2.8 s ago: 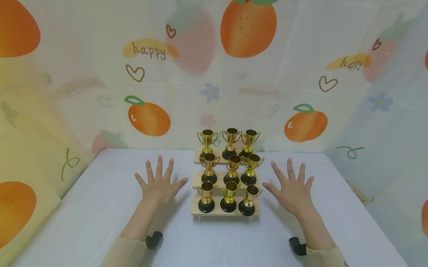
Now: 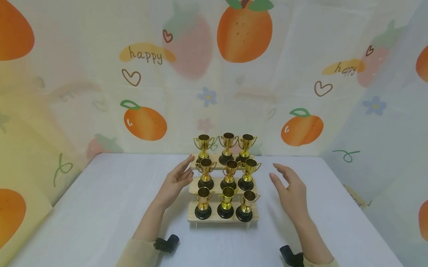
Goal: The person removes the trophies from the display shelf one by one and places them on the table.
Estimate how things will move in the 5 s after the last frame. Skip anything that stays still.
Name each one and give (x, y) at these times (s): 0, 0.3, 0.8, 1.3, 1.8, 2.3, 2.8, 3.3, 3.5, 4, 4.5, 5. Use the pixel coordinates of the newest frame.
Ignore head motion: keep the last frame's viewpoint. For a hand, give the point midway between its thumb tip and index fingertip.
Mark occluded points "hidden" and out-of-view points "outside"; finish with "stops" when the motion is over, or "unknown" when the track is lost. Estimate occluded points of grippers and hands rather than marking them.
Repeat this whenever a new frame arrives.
small gold trophy with black base: (246, 206) (246, 206) (246, 206) (247, 206) (247, 206) (250, 205) (259, 204) (264, 200) (266, 198) (269, 189) (267, 178) (266, 174)
right hand: (267, 170) (259, 178) (242, 194) (242, 197) (242, 198) (246, 197) (254, 196) (260, 192) (263, 190) (265, 182) (264, 170) (263, 166)

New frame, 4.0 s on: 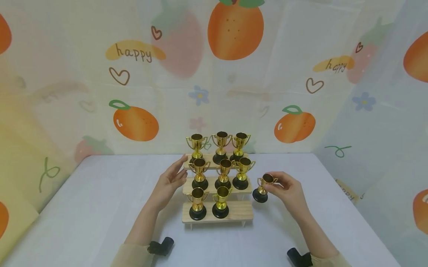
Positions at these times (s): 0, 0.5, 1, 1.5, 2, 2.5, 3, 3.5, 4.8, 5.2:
small gold trophy with black base: (263, 188) (261, 177) (261, 173) stops
right hand: (260, 180) (259, 169) (257, 164) (257, 163) (257, 164) (256, 165) (256, 165) (263, 162) (258, 179) (242, 188)

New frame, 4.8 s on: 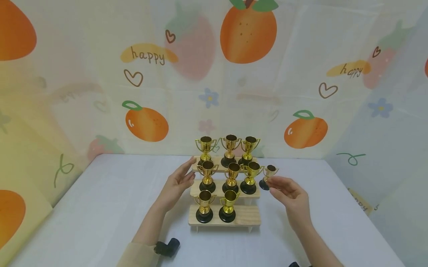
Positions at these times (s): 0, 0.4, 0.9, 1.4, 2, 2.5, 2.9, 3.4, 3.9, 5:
small yellow-gold trophy with black base: (229, 206) (229, 206) (229, 206) (229, 206) (228, 206) (229, 206) (228, 206) (228, 206) (229, 207) (242, 205)
right hand: (266, 184) (249, 192) (234, 195) (229, 196) (227, 197) (227, 197) (225, 196) (225, 197) (226, 197) (240, 196)

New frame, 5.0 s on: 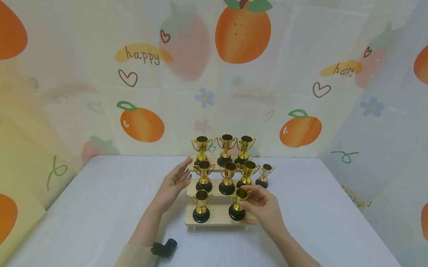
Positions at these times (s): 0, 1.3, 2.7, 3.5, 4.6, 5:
small yellow-gold trophy with black base: (239, 204) (261, 201) (279, 187) (282, 179) stops
right hand: (237, 195) (259, 193) (276, 177) (279, 170) stops

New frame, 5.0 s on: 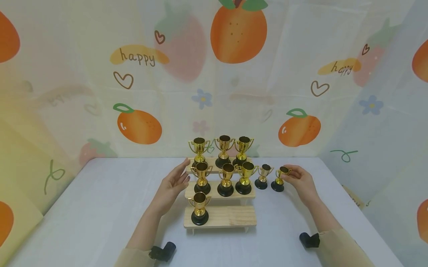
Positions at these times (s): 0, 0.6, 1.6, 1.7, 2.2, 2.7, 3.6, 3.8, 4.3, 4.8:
right hand: (278, 170) (278, 170) (288, 165) (287, 164) (282, 163) (258, 176) (214, 196) (207, 196) (199, 198) (198, 199)

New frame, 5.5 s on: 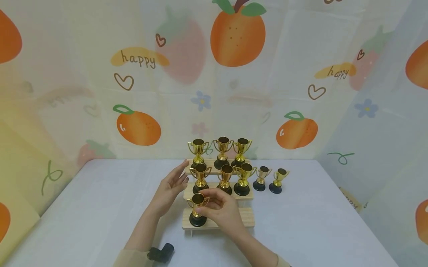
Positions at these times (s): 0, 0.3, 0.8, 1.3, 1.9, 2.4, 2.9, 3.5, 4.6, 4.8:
small gold trophy with black base: (198, 210) (198, 210) (200, 210) (207, 210) (223, 209) (232, 209) (245, 209) (260, 207) (287, 194) (291, 192)
right hand: (194, 200) (194, 201) (196, 200) (204, 200) (220, 200) (230, 200) (243, 200) (260, 197) (287, 185) (291, 182)

